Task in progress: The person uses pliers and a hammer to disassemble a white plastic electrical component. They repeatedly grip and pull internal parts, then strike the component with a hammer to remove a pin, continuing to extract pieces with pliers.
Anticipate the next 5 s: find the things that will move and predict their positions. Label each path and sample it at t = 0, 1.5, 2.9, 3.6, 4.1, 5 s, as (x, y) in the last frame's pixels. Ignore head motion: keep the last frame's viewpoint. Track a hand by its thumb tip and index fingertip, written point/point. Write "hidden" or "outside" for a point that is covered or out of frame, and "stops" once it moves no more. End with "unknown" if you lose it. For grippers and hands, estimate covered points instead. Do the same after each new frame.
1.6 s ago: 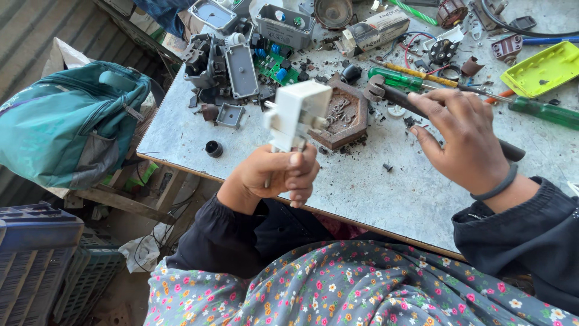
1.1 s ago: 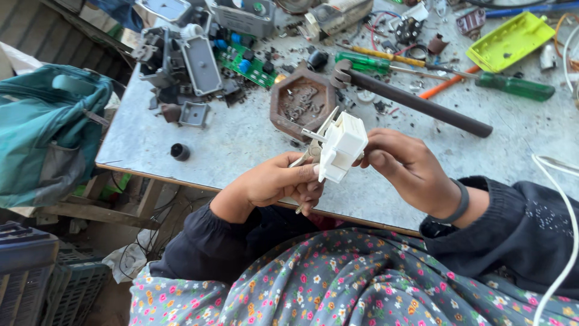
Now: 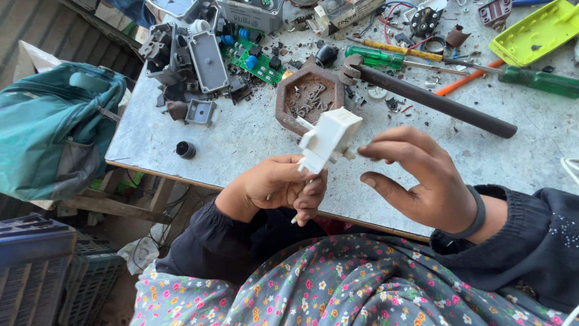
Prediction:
white plastic electrical component: (327, 139) (367, 171) (314, 105) (277, 91) (278, 90) (292, 88)
metal pliers: (301, 186) (334, 175) (274, 105) (244, 97) (244, 101) (252, 95)
dark-handled hammer: (425, 98) (425, 98) (425, 98) (407, 87) (403, 68) (377, 107)
left hand: (313, 166)/(306, 190) (335, 175)/(326, 202) (261, 112)/(277, 146) (242, 107)/(247, 124) (249, 102)/(245, 122) (251, 108)/(247, 111)
right hand: (364, 180)/(365, 151) (367, 190)/(379, 128) (387, 138)/(384, 81) (409, 117)/(412, 74) (408, 100)/(413, 65) (391, 143)/(381, 101)

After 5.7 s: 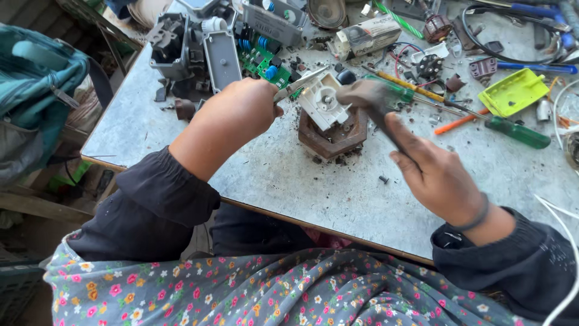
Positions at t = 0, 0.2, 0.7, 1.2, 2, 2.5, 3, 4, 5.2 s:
white plastic electrical component: (324, 100) (321, 105) (323, 105) (323, 103) (319, 107) (315, 105) (315, 96) (313, 93) (319, 96)
dark-handled hammer: (389, 127) (448, 113) (548, 90) (520, 116) (488, 87) (503, 84) (433, 92) (384, 128) (563, 59)
left hand: (275, 110)/(272, 109) (278, 116)/(271, 109) (276, 117)/(266, 112) (276, 113)/(268, 107) (275, 121)/(265, 112) (269, 118)/(267, 112) (266, 107)/(265, 103) (288, 113)/(269, 103) (270, 105)/(272, 102)
right hand: (396, 161)/(395, 119) (435, 157)/(448, 108) (429, 146)/(446, 94) (432, 142)/(431, 109) (466, 135)/(502, 67) (448, 113)/(483, 41) (424, 131)/(439, 78) (389, 155)/(389, 106) (399, 131)/(412, 80)

